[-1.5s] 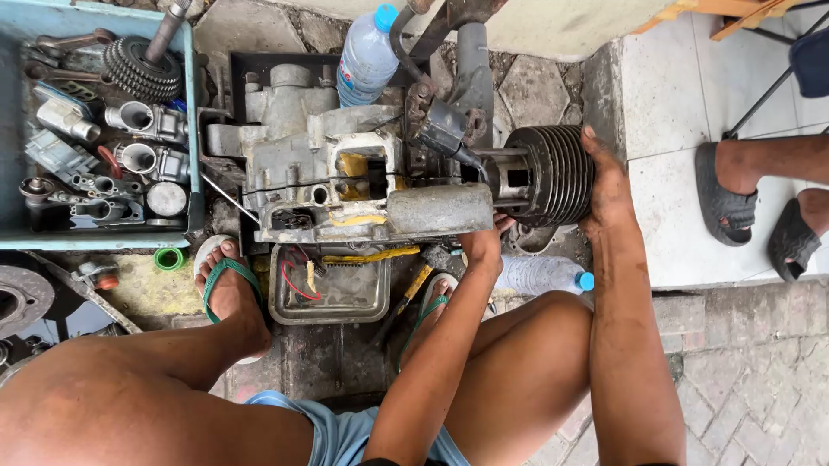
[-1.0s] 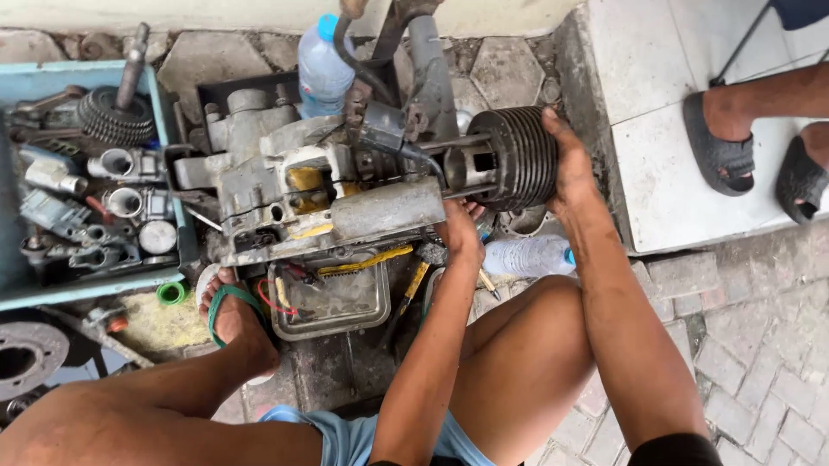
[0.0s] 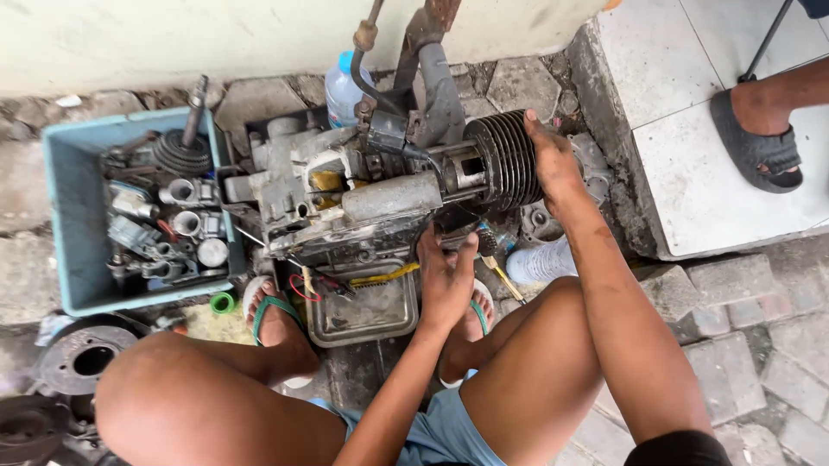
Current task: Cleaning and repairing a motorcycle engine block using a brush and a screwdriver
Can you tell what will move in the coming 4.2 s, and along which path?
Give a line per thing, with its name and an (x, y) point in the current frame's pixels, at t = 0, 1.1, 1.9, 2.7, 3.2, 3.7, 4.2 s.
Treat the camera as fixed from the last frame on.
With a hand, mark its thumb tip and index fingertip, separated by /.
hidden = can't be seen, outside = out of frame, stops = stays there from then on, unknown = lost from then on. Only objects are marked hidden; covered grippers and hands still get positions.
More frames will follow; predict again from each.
black finned cylinder barrel: (503, 159) (505, 152) (502, 159) (470, 151) (474, 159) (467, 174) (476, 174)
black spark plug cable: (438, 172) (438, 172) (438, 172) (438, 172) (438, 172) (420, 148) (396, 115)
left hand: (479, 239)/(436, 227) (518, 189)/(524, 194) (424, 233)/(409, 148) (421, 216)/(396, 154) (424, 220)/(405, 155) (433, 174)/(423, 148) (435, 107)/(437, 132)
right hand: (534, 117)/(527, 132) (539, 111)/(518, 151) (640, 87)/(581, 110) (499, 87)/(463, 111) (498, 90)/(469, 121) (466, 116)/(467, 121) (481, 128)/(492, 119)

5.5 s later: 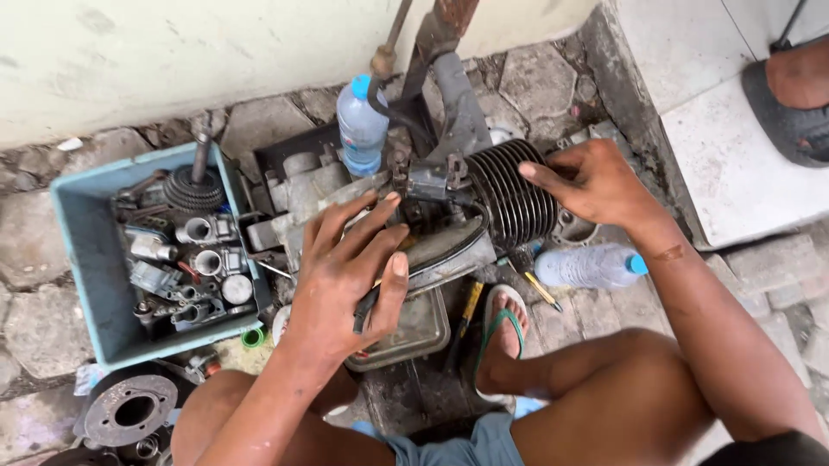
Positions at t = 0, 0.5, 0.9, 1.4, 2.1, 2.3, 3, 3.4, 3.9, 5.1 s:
black finned cylinder barrel: (513, 193) (510, 197) (504, 207) (494, 213) (504, 211) (501, 218) (498, 207) (498, 206) (500, 201) (500, 210)
black spark plug cable: (466, 242) (465, 251) (471, 254) (477, 255) (445, 240) (442, 235) (448, 235) (449, 245) (458, 244) (457, 232)
left hand: (402, 259)/(406, 235) (407, 244)/(415, 235) (408, 236)/(421, 231) (409, 243)/(419, 232) (397, 265)/(413, 251) (397, 272)/(413, 262) (385, 269)/(403, 276) (389, 279)/(398, 287) (385, 263)/(390, 276) (409, 262)/(410, 241)
right hand: (527, 172)/(574, 199) (554, 222)/(530, 167) (557, 236)/(532, 186) (547, 238)/(521, 196) (535, 228)/(515, 151) (538, 234)/(522, 167) (518, 191)/(515, 147) (525, 194)/(514, 153) (524, 201)/(516, 154) (539, 243)/(522, 164)

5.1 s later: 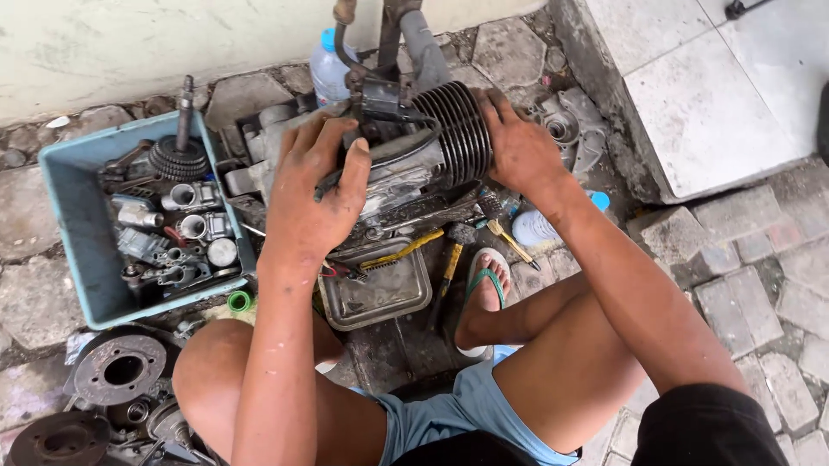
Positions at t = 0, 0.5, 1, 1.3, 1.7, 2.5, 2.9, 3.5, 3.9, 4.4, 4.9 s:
black spark plug cable: (414, 149) (425, 160) (419, 159) (421, 158) (451, 183) (433, 179) (433, 179) (433, 179) (433, 179) (433, 179) (452, 148)
paintbrush with black-tipped wooden handle: (513, 243) (513, 243) (513, 243) (502, 233) (506, 239) (494, 242) (455, 254) (400, 272) (412, 271) (455, 266) (523, 177)
left hand: (357, 142)/(359, 127) (399, 179)/(378, 137) (395, 185)/(377, 145) (399, 197)/(376, 151) (471, 239)/(448, 193) (500, 256)/(496, 238) (442, 267)/(434, 258) (351, 300)/(353, 291) (370, 301)/(361, 275) (338, 286)/(299, 226) (438, 154)/(465, 110)
right hand: (499, 173)/(478, 96) (504, 206)/(515, 136) (525, 272)/(544, 260) (521, 262)/(521, 256) (505, 251)/(516, 243) (507, 253)/(505, 254) (465, 251)/(462, 244) (409, 287)/(401, 270) (396, 283)/(389, 282) (433, 271)/(430, 264) (507, 182)/(493, 166)

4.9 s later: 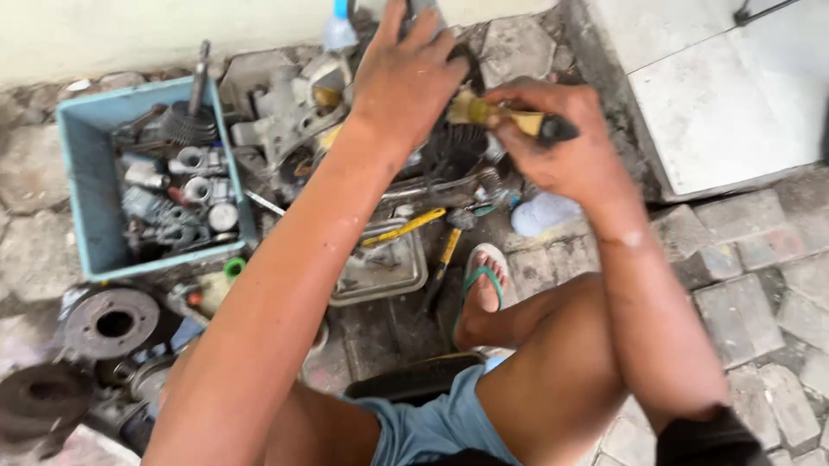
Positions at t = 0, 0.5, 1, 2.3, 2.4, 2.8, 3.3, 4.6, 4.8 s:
black spark plug cable: (450, 108) (471, 74) (368, 33) (388, 81) (391, 86) (396, 91) (404, 110) (403, 98) (402, 90)
paintbrush with black-tipped wooden handle: (513, 119) (530, 91) (479, 119) (485, 99) (487, 79) (476, 33) (493, 72) (458, 183) (463, 189)
left hand: (435, 109)/(462, 64) (447, 101)/(443, 63) (431, 26)/(436, 34) (358, 69)/(349, 96) (362, 72)/(345, 101) (359, 74)/(349, 104) (372, 100)/(365, 114) (368, 85)/(347, 106) (365, 77)/(353, 99)
right hand: (496, 117)/(483, 102) (517, 91)/(493, 87) (453, 120)/(442, 97) (459, 111)/(449, 101) (458, 78)/(449, 52) (437, 36)/(438, 56) (457, 80)/(467, 104) (452, 185)/(447, 175) (451, 180)/(446, 163)

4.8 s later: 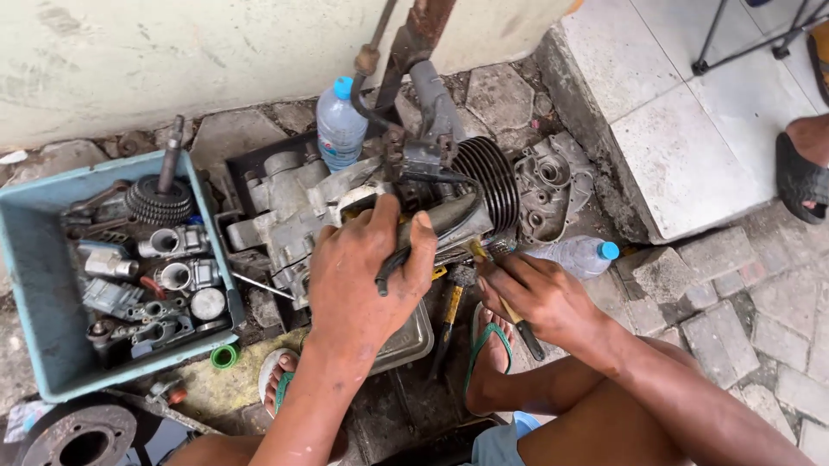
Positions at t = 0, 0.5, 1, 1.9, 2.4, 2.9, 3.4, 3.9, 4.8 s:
paintbrush with black-tipped wooden handle: (505, 298) (484, 296) (480, 284) (472, 260) (473, 309) (474, 316) (459, 315) (450, 316) (391, 347)
right hand: (489, 284)/(482, 266) (505, 282)/(478, 280) (480, 285)/(465, 276) (461, 284)/(465, 283) (461, 293)/(466, 284) (460, 291)/(464, 294) (444, 300)/(443, 290) (443, 293)/(430, 287) (368, 323)/(361, 314)

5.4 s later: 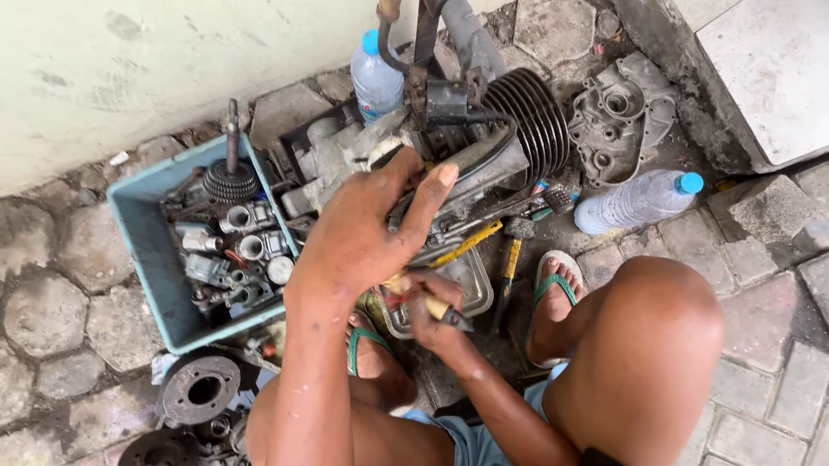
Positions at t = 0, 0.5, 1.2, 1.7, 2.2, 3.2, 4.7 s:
black spark plug cable: (477, 163) (465, 164) (462, 165) (464, 167) (461, 165) (425, 119) (529, 207)
paintbrush with black-tipped wooden handle: (430, 303) (438, 303) (487, 288) (523, 229) (527, 236) (511, 201) (636, 154)
left hand: (449, 177)/(415, 204) (425, 185)/(414, 222) (424, 194)/(397, 240) (424, 193)/(387, 239) (424, 195)/(394, 240) (394, 93)/(404, 139) (433, 242)/(407, 226)
right hand: (412, 287)/(401, 286) (409, 281)/(399, 289) (475, 262)/(455, 259) (513, 215)/(498, 223) (518, 215)/(494, 223) (463, 191)/(471, 211) (596, 141)/(592, 152)

